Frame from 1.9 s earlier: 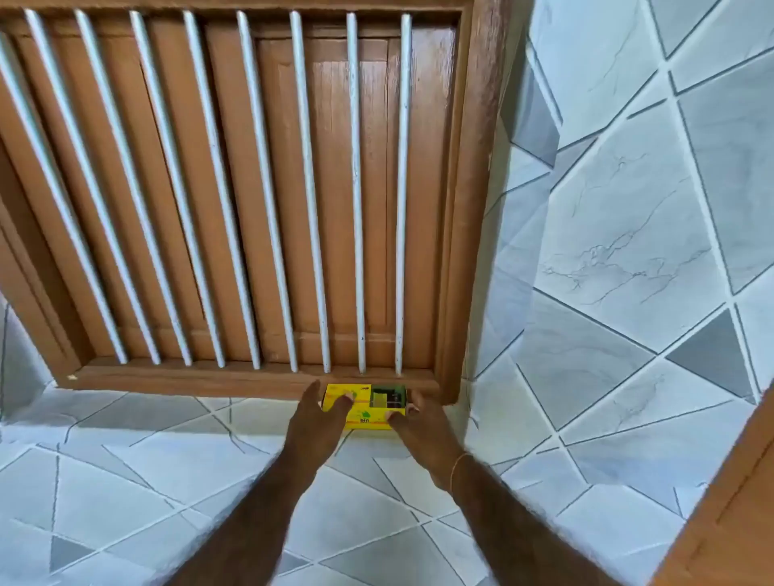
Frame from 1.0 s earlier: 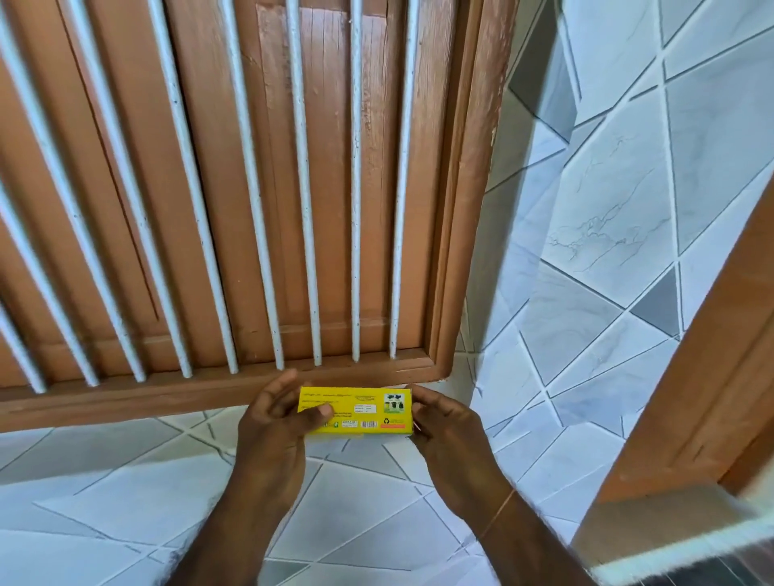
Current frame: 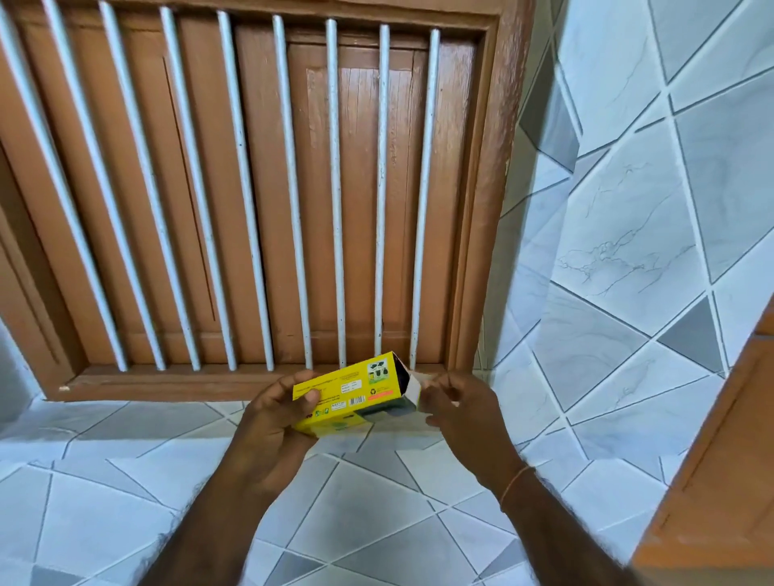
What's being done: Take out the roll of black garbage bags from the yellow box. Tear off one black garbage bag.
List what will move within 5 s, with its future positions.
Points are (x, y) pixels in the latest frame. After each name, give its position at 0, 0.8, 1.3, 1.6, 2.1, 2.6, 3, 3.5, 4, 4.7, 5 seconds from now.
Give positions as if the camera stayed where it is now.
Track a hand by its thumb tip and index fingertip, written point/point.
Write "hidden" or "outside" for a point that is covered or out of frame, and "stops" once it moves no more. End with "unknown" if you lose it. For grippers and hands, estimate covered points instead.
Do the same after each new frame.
yellow cardboard box: (351, 394) (348, 381) (380, 393) (387, 388) (327, 371) (326, 407) (326, 401) (303, 405) stops
roll of black garbage bags: hidden hidden hidden (425, 441) (441, 402) (451, 405) (436, 404) (426, 428) (418, 397) (428, 413) (437, 452)
left hand: (321, 397)/(322, 377) (324, 382)/(325, 357) (368, 370)/(372, 347) (385, 352)/(392, 327) (299, 356)/(301, 340) (306, 397)/(304, 387) (307, 387)/(302, 386) (433, 436)/(428, 395) (434, 409)/(420, 380) (392, 398)/(400, 406) (370, 402)/(377, 396)
right hand: (425, 381)/(425, 397) (418, 388)/(415, 377) (438, 386)/(414, 388) (425, 402)/(401, 399) (451, 405)/(455, 394) (469, 403)/(469, 399) (457, 401)/(453, 394) (433, 394)/(435, 379) (416, 400)/(409, 386) (428, 391)/(412, 384) (438, 399)/(416, 391)

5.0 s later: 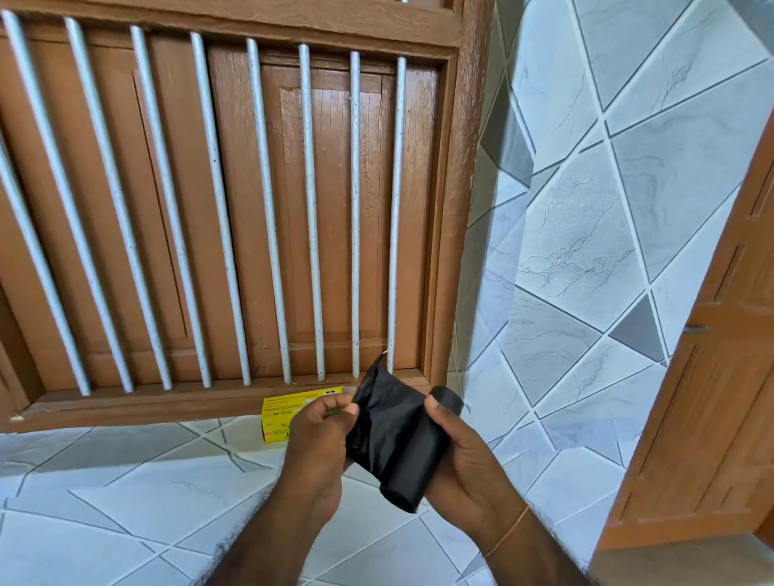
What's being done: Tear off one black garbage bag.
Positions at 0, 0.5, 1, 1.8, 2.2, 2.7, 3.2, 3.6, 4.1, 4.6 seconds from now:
roll of black garbage bags: (421, 451) (441, 479) (435, 468) (448, 472) (452, 463) (434, 459) (454, 459) (454, 464) (466, 443) (458, 437)
single black garbage bag: (380, 420) (374, 439) (407, 495) (359, 444) (339, 449) (333, 516) (365, 462) (335, 456) (322, 445) (321, 440)
left hand: (354, 408)/(361, 401) (302, 403)/(321, 385) (420, 428)/(411, 400) (328, 372)/(332, 385) (298, 406)/(308, 402) (364, 405)/(370, 380) (364, 410)/(362, 420) (313, 399)/(313, 410) (277, 408)/(273, 419) (248, 421)/(252, 424)
right hand: (419, 399)/(397, 394) (422, 433)/(411, 428) (409, 439)/(390, 433) (418, 441)/(406, 442) (428, 448)/(413, 433) (402, 442)/(394, 418) (427, 436)/(410, 430) (424, 443)/(419, 437) (436, 432)/(422, 410) (453, 422)/(423, 396)

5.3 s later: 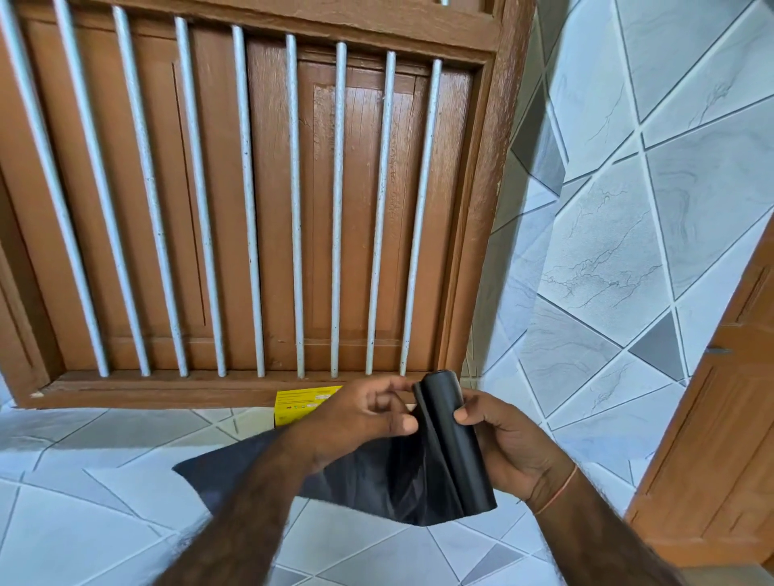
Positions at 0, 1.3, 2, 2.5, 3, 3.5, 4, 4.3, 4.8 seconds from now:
roll of black garbage bags: (457, 443) (475, 453) (463, 446) (455, 445) (452, 443) (442, 438) (454, 438) (451, 432) (447, 427)
single black garbage bag: (351, 477) (373, 480) (370, 472) (370, 470) (371, 475) (376, 479) (366, 469) (368, 476) (370, 482)
left hand: (416, 424)/(427, 395) (427, 408)/(425, 410) (416, 386)/(423, 402) (420, 378)/(420, 395) (418, 378)/(424, 387) (420, 370)/(427, 374) (413, 376)/(413, 390) (414, 370)/(415, 387) (410, 367)/(409, 387)
right hand: (449, 419)/(410, 401) (446, 425)/(429, 396) (436, 399)/(440, 384) (430, 390)/(437, 379) (427, 384)/(432, 372) (425, 375)/(439, 362) (430, 379)/(438, 364) (430, 371)/(437, 357) (427, 367)/(433, 353)

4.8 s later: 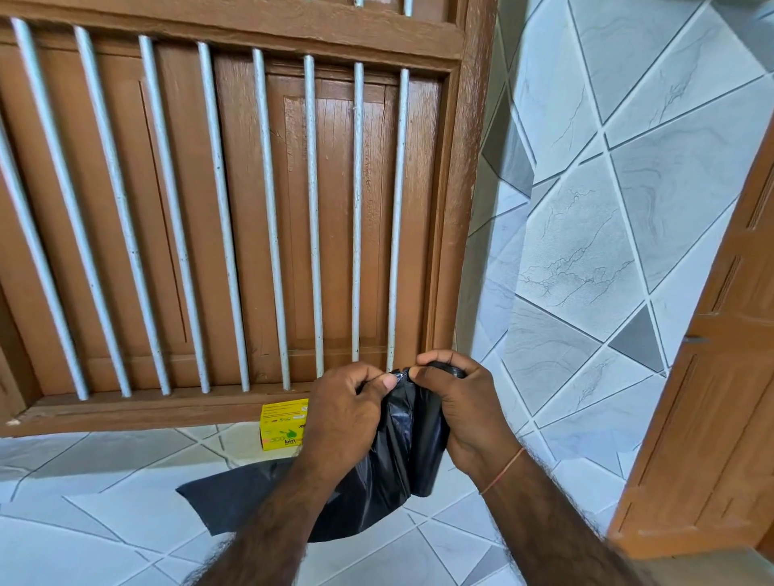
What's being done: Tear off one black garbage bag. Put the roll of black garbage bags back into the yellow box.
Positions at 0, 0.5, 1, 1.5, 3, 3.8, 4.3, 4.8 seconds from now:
yellow cardboard box: (284, 424) (284, 424) (284, 424) (284, 424) (284, 424) (330, 407) (332, 406) (334, 388)
roll of black garbage bags: (428, 433) (445, 419) (449, 421) (489, 399) (401, 406) (396, 396) (388, 393) (390, 393)
single black garbage bag: (353, 493) (354, 477) (348, 465) (326, 455) (297, 509) (282, 528) (283, 528) (280, 518)
left hand: (390, 374)/(390, 394) (368, 369)/(374, 386) (370, 436)/(379, 406) (336, 416)/(343, 404) (353, 400)/(354, 393) (319, 438)/(314, 391) (325, 438)/(317, 394) (340, 419)/(328, 375)
right hand: (407, 373)/(412, 359) (432, 361)/(441, 346) (433, 364)/(443, 346) (477, 343)/(489, 329) (410, 410)/(412, 392) (404, 400)/(414, 390) (387, 402)/(400, 388) (398, 407)/(404, 388)

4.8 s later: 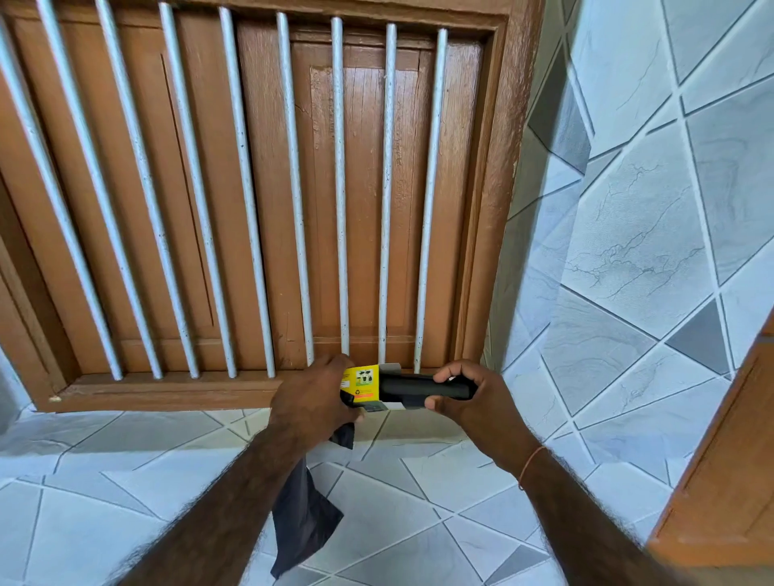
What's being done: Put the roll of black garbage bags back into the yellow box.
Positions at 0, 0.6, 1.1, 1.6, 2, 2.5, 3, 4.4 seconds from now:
yellow cardboard box: (360, 387) (390, 389) (389, 387) (392, 392) (393, 392) (397, 388) (405, 393) (412, 388)
roll of black garbage bags: (418, 388) (435, 379) (413, 380) (418, 382) hidden hidden hidden hidden
single black garbage bag: (304, 510) (315, 513) (312, 516) (311, 511) (314, 508) (311, 511) (327, 519) (397, 446)
left hand: (366, 412)/(353, 365) (400, 414)/(381, 365) (403, 411)/(378, 368) (408, 418)/(385, 374) (408, 416)/(392, 360) (405, 408)/(390, 350) (422, 407)/(406, 346) (426, 402)/(401, 346)
right hand: (427, 403)/(434, 383) (437, 390)/(453, 353) (454, 384)/(466, 352) (429, 394)/(427, 375) (426, 384)/(418, 372) (426, 380)/(434, 356) (432, 369)/(441, 360) (431, 380)/(427, 377)

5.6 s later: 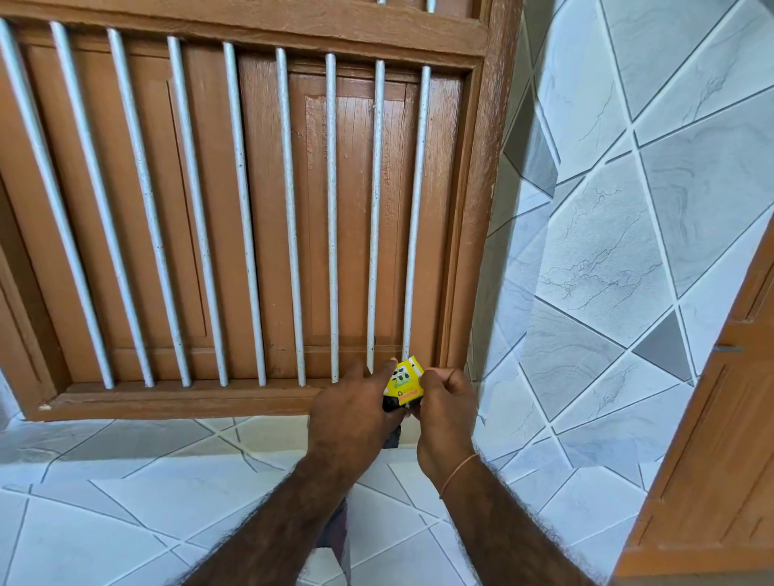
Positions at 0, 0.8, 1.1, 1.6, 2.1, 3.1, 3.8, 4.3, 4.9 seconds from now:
yellow cardboard box: (404, 383) (399, 376) (394, 370) (392, 360) (398, 362) (388, 367) (377, 410) (367, 420) (366, 413)
single black garbage bag: (335, 532) (347, 484) (352, 490) (367, 484) (360, 477) (349, 478) (320, 509) (314, 515) (320, 474)
left hand: (417, 395)/(391, 345) (350, 382)/(345, 368) (365, 391)/(350, 365) (361, 384)/(353, 370) (345, 380)/(354, 388) (347, 394)/(348, 384) (337, 408)/(341, 424) (331, 415)/(339, 417) (313, 391)/(322, 391)
right hand: (423, 376)/(419, 376) (432, 370)/(443, 358) (425, 365)/(438, 357) (421, 355)/(437, 347) (430, 358)/(443, 351) (423, 363)/(429, 353) (402, 421)/(408, 404) (399, 402)/(397, 413) (384, 401)/(388, 408)

